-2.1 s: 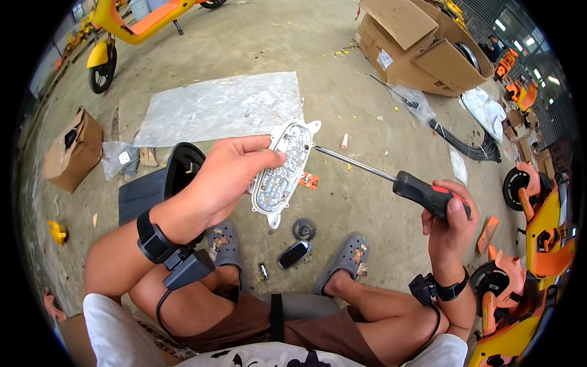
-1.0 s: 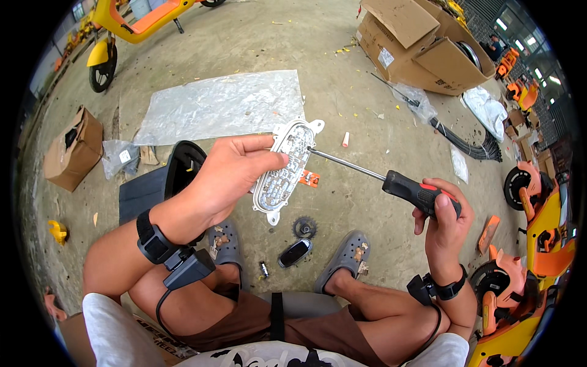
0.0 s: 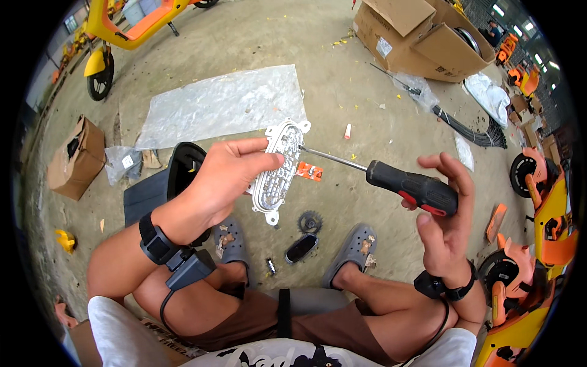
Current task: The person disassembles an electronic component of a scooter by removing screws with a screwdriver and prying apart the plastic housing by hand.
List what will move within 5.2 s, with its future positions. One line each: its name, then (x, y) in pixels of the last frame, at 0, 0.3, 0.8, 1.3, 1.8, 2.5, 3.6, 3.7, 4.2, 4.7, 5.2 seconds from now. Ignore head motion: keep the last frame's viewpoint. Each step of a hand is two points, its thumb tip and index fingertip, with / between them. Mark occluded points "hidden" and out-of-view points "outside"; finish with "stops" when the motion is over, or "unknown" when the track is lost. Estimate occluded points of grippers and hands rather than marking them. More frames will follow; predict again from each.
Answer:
white oval scooter light housing: (279, 170) (282, 174) (280, 178) (279, 176) (280, 180) (281, 183) (283, 183) (283, 183) (282, 183) stops
black and red screwdriver: (376, 172) (382, 168) (382, 170) (379, 172) (383, 175) (382, 174) (386, 178) (386, 177) (383, 177) (380, 184) (378, 186)
left hand: (280, 157)/(287, 151) (282, 161)/(288, 155) (279, 165)/(285, 158) (280, 165)/(287, 159) (282, 170)/(290, 161) (284, 171)/(289, 163) (285, 177)/(291, 164) (285, 177)/(291, 164) (285, 177)/(290, 164) (284, 178)/(289, 165) (284, 181)/(288, 166)
right hand: (420, 209)/(451, 148) (446, 190)/(460, 133) (440, 179)/(447, 137) (444, 191)/(453, 137) (451, 189)/(447, 146) (460, 189)/(445, 140) (450, 193)/(456, 140) (444, 193)/(450, 142) (440, 190)/(446, 148) (435, 195)/(433, 163) (425, 197)/(425, 164)

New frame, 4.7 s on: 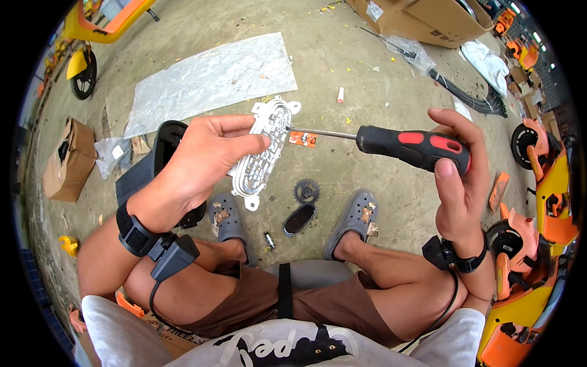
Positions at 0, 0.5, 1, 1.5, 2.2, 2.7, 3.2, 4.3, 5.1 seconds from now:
white oval scooter light housing: (263, 150) (263, 154) (262, 147) (256, 146) (257, 145) (257, 146) (263, 150) (262, 152) (255, 121)
black and red screwdriver: (374, 140) (373, 144) (370, 140) (363, 143) (363, 142) (364, 140) (365, 141) (366, 141) (332, 145)
left hand: (266, 143)/(272, 129) (266, 147)/(271, 130) (264, 143)/(266, 129) (258, 138)/(265, 126) (259, 136)/(260, 123) (262, 138)/(253, 121) (268, 142)/(267, 128) (268, 144)/(272, 132) (258, 95)/(264, 95)
right hand: (441, 152)/(436, 115) (429, 155)/(426, 119) (424, 150)/(428, 114) (412, 168)/(420, 127) (402, 161)/(414, 134) (404, 154)/(414, 132) (411, 162)/(423, 121) (409, 146)/(418, 133) (360, 136)/(359, 142)

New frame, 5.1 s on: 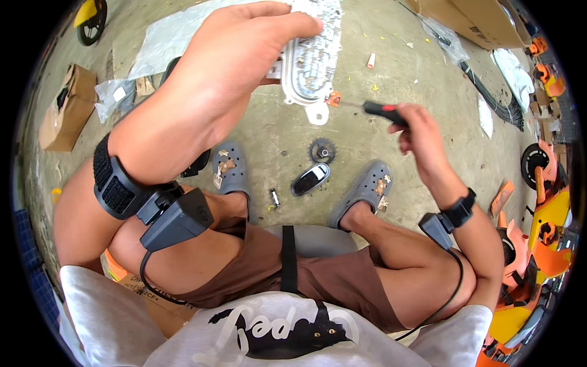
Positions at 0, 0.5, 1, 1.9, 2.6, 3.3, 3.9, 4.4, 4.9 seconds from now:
white oval scooter light housing: (310, 53) (304, 45) (316, 50) (293, 55) (308, 73) (306, 80) (304, 80) (302, 82) (322, 79)
black and red screwdriver: (369, 107) (332, 152) (331, 151) (420, 77) (407, 78) (401, 80) stops
left hand: (325, 23)/(325, 28) (329, 19)/(335, 10) (326, 25)/(328, 20) (292, 43)/(277, 8) (315, 72)/(321, 20) (300, 24)/(317, 27) (305, 29)/(316, 26) (303, 33)/(313, 31) (324, 36)/(344, 30)
right hand: (401, 105)/(396, 111) (332, 153)/(338, 146) (331, 151)/(336, 146) (473, 98)/(455, 84) (465, 100)/(445, 84) (460, 101)/(441, 85) (460, 100)/(443, 83) (468, 104)/(451, 84) (459, 99)/(440, 88)

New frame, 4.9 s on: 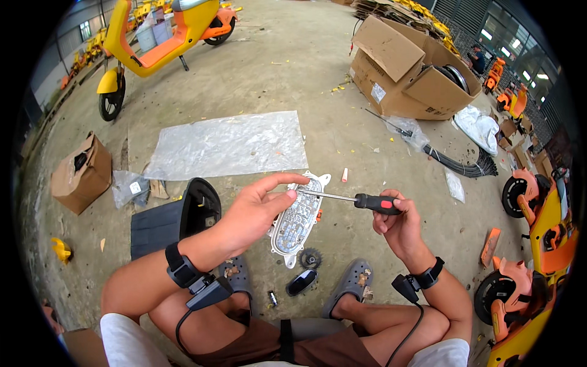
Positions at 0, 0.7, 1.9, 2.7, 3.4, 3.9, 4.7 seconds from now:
white oval scooter light housing: (298, 217) (292, 215) (283, 224) (281, 225) (278, 224) (279, 222) (283, 221)
black and red screwdriver: (354, 200) (370, 196) (371, 205) (368, 208) (361, 205) (359, 204) (365, 201)
left hand: (298, 192)/(310, 181) (298, 200)/(300, 193) (299, 211)/(296, 206) (298, 213)/(296, 209) (289, 214)/(287, 207) (287, 214)/(287, 204) (289, 216)/(288, 182)
right hand: (398, 200)/(383, 197) (420, 197)/(406, 188) (419, 205)/(411, 194) (415, 205)/(407, 195) (402, 195)/(399, 193) (403, 193)/(395, 193) (413, 194)/(405, 191)

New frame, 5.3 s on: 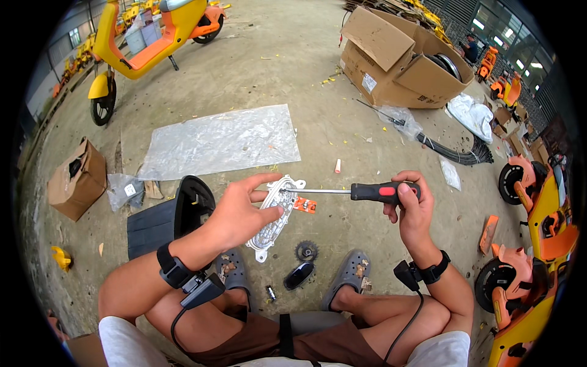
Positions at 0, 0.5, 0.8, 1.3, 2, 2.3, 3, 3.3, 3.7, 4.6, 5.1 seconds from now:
white oval scooter light housing: (273, 216) (272, 216) (272, 217) (272, 220) (273, 219) (277, 219) (278, 218) (278, 218) (279, 219) (283, 214) (292, 215)
black and red screwdriver: (354, 192) (354, 193) (353, 195) (353, 202) (354, 194) (356, 192) (358, 191) (359, 191) (359, 193) (368, 193) (372, 196)
left hand: (280, 212)/(281, 178) (279, 213)/(280, 178) (280, 214)/(281, 180) (281, 217)/(282, 183) (282, 215)/(284, 182) (285, 214)/(291, 182) (285, 212)/(292, 189) (287, 212)/(295, 188) (287, 213)/(296, 183) (289, 208)/(294, 179) (299, 207)/(305, 180)
right hand: (401, 184)/(395, 180) (399, 185)/(396, 179) (398, 190)/(397, 181) (396, 197)/(395, 187) (404, 180)/(394, 178) (406, 179)/(395, 177) (408, 179)/(399, 177) (411, 181)/(402, 176) (409, 185)/(403, 178) (415, 195)/(415, 185) (419, 198)/(418, 188)

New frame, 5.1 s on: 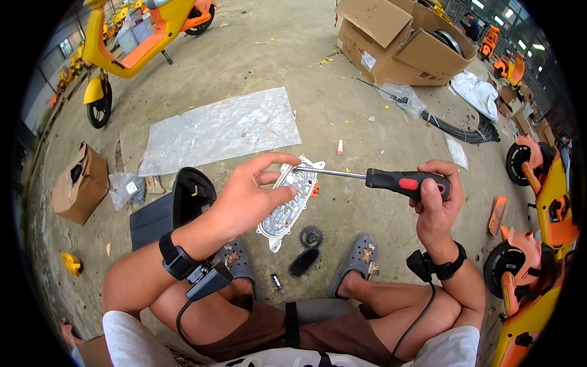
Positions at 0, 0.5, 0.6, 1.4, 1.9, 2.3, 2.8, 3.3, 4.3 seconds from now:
white oval scooter light housing: (287, 201) (284, 202) (284, 203) (283, 203) (279, 205) stops
black and red screwdriver: (372, 178) (369, 179) (369, 180) (369, 184) (361, 192) (357, 182) (358, 182) (352, 179) (355, 186)
left hand: (294, 192)/(299, 164) (290, 193)/(296, 169) (291, 194)/(296, 169) (291, 196)/(295, 171) (286, 199)/(292, 170) (282, 200)/(287, 171) (284, 202)/(289, 174) stops
right hand: (425, 179)/(423, 167) (420, 180)/(420, 167) (421, 180)/(420, 167) (419, 187)/(422, 172) (407, 203)/(414, 182) (403, 190)/(407, 162) (399, 182)/(411, 163) (382, 191)/(402, 155) (393, 188)/(404, 156)

